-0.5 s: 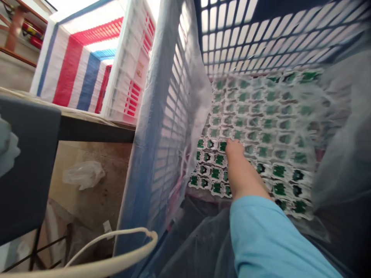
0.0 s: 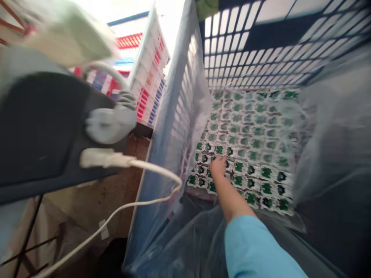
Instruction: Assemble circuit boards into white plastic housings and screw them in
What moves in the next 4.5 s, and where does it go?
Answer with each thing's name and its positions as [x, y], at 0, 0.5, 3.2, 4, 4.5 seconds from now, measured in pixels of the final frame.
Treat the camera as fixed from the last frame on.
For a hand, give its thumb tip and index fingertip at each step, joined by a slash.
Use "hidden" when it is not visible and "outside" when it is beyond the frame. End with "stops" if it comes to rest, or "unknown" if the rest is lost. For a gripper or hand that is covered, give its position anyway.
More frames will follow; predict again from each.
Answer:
right hand: [212, 159]/[217, 156] [206, 158]/[221, 145] unknown

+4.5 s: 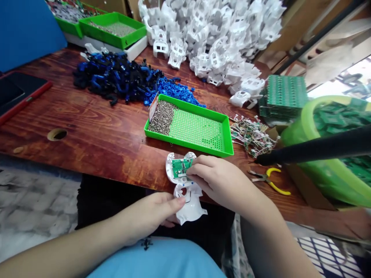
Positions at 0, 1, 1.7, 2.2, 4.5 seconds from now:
white plastic housing: [185, 188] [179, 219] [176, 220] [172, 228] [163, 197]
green rectangular circuit board: [181, 168] [184, 195] [181, 194] [176, 206] [169, 175]
left hand: [186, 197]/[190, 213] [172, 243]/[185, 188] [178, 238]/[182, 189] [179, 206]/[177, 192] [178, 227]/[168, 173]
right hand: [193, 174]/[190, 177] [196, 214]/[188, 206] [193, 216]/[184, 201] [196, 215]/[199, 193] [175, 230]/[172, 218]

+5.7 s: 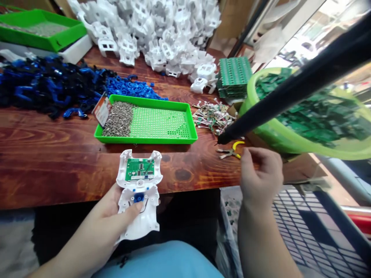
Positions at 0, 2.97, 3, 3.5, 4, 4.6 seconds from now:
white plastic housing: [140, 191] [153, 172] stops
green rectangular circuit board: [140, 169] [155, 158] stops
small blue plastic insert: [139, 197] [153, 179] stops
narrow circuit board with wire connector: hidden [206, 174] [204, 173] [182, 157] [208, 181] [177, 228]
dark blue curved plastic piece: hidden hidden hidden [112, 184] [139, 235] [153, 247]
right hand: [245, 154]/[244, 150] [209, 177]/[203, 168] [207, 177]/[200, 167] [190, 167]/[187, 153] [205, 187]/[205, 184] [180, 239]/[176, 219]

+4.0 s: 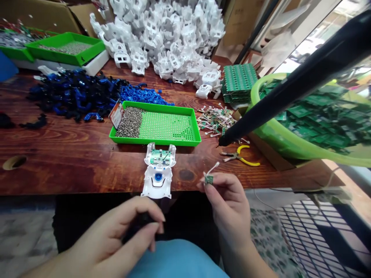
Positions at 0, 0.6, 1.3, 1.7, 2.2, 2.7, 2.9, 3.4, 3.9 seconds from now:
narrow circuit board with wire connector: [209, 179] [179, 219] [189, 222] [186, 223] [185, 223] [179, 220] [204, 198] [148, 260] [169, 228]
dark blue curved plastic piece: [145, 221] [157, 234] [154, 232] [153, 234] [152, 244] [148, 228] [156, 231] [164, 222] [172, 213]
left hand: [156, 220]/[159, 218] [167, 228]/[181, 228] [168, 231]/[176, 218] [169, 227]/[179, 216] [167, 231]/[181, 217] [163, 236]/[180, 217] [157, 245]/[175, 213] [167, 253]/[176, 250] [166, 227]/[171, 217]
right hand: [206, 184]/[206, 182] [181, 230]/[178, 209] [198, 225]/[196, 216] [195, 233]/[197, 224] [193, 225]/[192, 214] [192, 220]/[188, 218] [211, 204]/[215, 197] [174, 254]/[154, 254] [181, 232]/[176, 229]

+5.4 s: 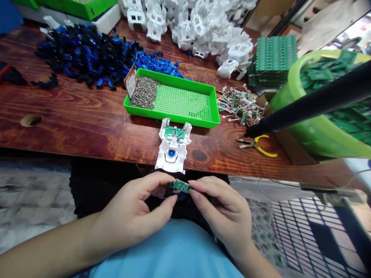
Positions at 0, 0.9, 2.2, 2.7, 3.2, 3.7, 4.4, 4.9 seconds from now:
narrow circuit board with wire connector: [181, 186] [176, 197] [180, 200] [177, 192] [172, 184] [175, 189] [171, 203] [159, 195]
dark blue curved plastic piece: [178, 194] [168, 192] [173, 199] [168, 192] [172, 194] [174, 200] [172, 212] [162, 205]
left hand: [175, 196]/[183, 189] [172, 200]/[182, 196] [168, 202]/[184, 191] [168, 198]/[182, 187] [172, 187]/[185, 174] [176, 193]/[192, 184] [168, 207]/[182, 199] [156, 202]/[172, 176]
right hand: [194, 193]/[187, 185] [190, 198]/[180, 197] [198, 203]/[187, 201] [192, 199]/[183, 195] [175, 205]/[181, 186] [177, 207]/[183, 191] [178, 213]/[183, 202] [173, 209]/[170, 192]

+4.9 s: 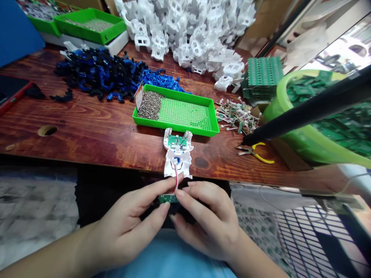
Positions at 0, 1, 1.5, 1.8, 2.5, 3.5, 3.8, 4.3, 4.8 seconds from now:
white plastic housing: [177, 154] [176, 154] [177, 157] [170, 162] [167, 163] [171, 169] [169, 173] [174, 173] [169, 174]
green rectangular circuit board: [178, 142] [175, 142] [177, 144] [172, 146] [169, 147] [173, 152] [170, 157] [178, 161] [171, 158]
narrow circuit board with wire connector: [168, 198] [179, 157] [178, 166] [170, 171] [165, 172] [170, 180] [168, 187] [172, 186] [167, 187]
dark blue curved plastic piece: [171, 208] [178, 164] [179, 173] [170, 177] [169, 180] [170, 185] [163, 190] [161, 190] [159, 191]
left hand: [165, 206]/[180, 180] [175, 176]/[172, 151] [180, 177]/[175, 159] [178, 175]/[175, 157] [171, 174]/[172, 154] [169, 182]/[173, 166] [174, 188]/[182, 168] [171, 190]/[180, 168] [173, 188]/[180, 170]
right hand: [180, 213]/[179, 196] [186, 171]/[182, 156] [188, 175]/[180, 164] [179, 178]/[173, 166] [173, 183]/[170, 168] [179, 183]/[177, 185] [181, 188]/[177, 187] [177, 191]/[171, 186] [174, 194]/[164, 184]

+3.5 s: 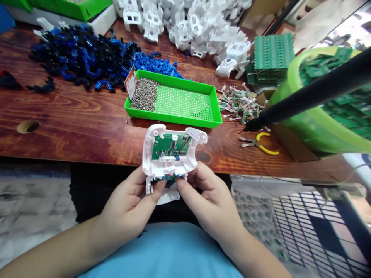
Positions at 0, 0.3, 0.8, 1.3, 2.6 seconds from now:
white plastic housing: [170, 166] [167, 170] [172, 170] [166, 171] [151, 173]
green rectangular circuit board: [172, 147] [167, 153] [175, 156] [167, 153] [151, 151]
narrow circuit board with wire connector: [169, 178] [167, 186] [171, 184] [165, 185] [154, 184]
dark blue curved plastic piece: [169, 184] [161, 189] [159, 189] [157, 190] [152, 190]
left hand: [167, 180]/[172, 162] [173, 186]/[181, 164] [170, 189]/[179, 164] [173, 186]/[179, 166] [167, 189]/[174, 177]
right hand: [179, 181]/[177, 183] [181, 187]/[177, 186] [177, 189]/[170, 184] [174, 192]/[162, 182] [169, 193]/[168, 187]

